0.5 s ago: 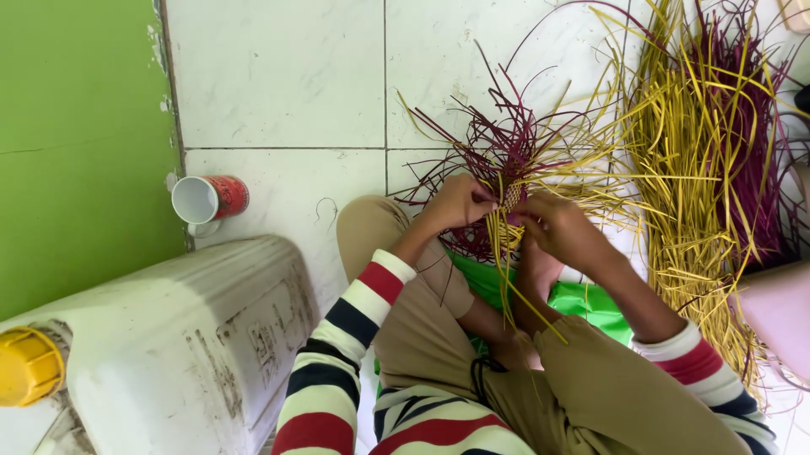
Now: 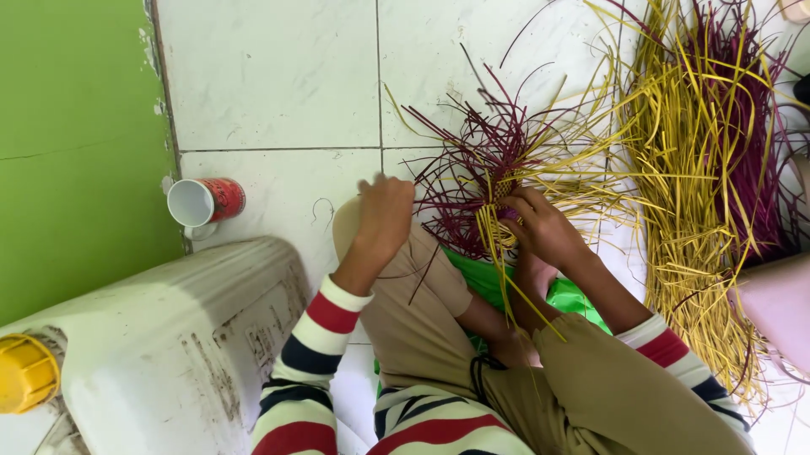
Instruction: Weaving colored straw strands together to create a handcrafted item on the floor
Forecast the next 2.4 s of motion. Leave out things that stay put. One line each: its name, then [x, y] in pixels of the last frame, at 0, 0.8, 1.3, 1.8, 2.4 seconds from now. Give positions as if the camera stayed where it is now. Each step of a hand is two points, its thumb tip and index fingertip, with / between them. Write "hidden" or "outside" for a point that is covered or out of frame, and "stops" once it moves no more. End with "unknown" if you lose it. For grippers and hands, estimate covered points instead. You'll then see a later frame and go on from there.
left hand: [395, 212]/[401, 204] [484, 203]/[477, 193] [484, 200]/[480, 202] [484, 208]/[486, 205] [488, 202]/[486, 199]
right hand: [502, 221]/[502, 201] [499, 217]/[496, 200] [498, 223]/[489, 201] [488, 205]/[487, 199] [491, 202]/[494, 197]

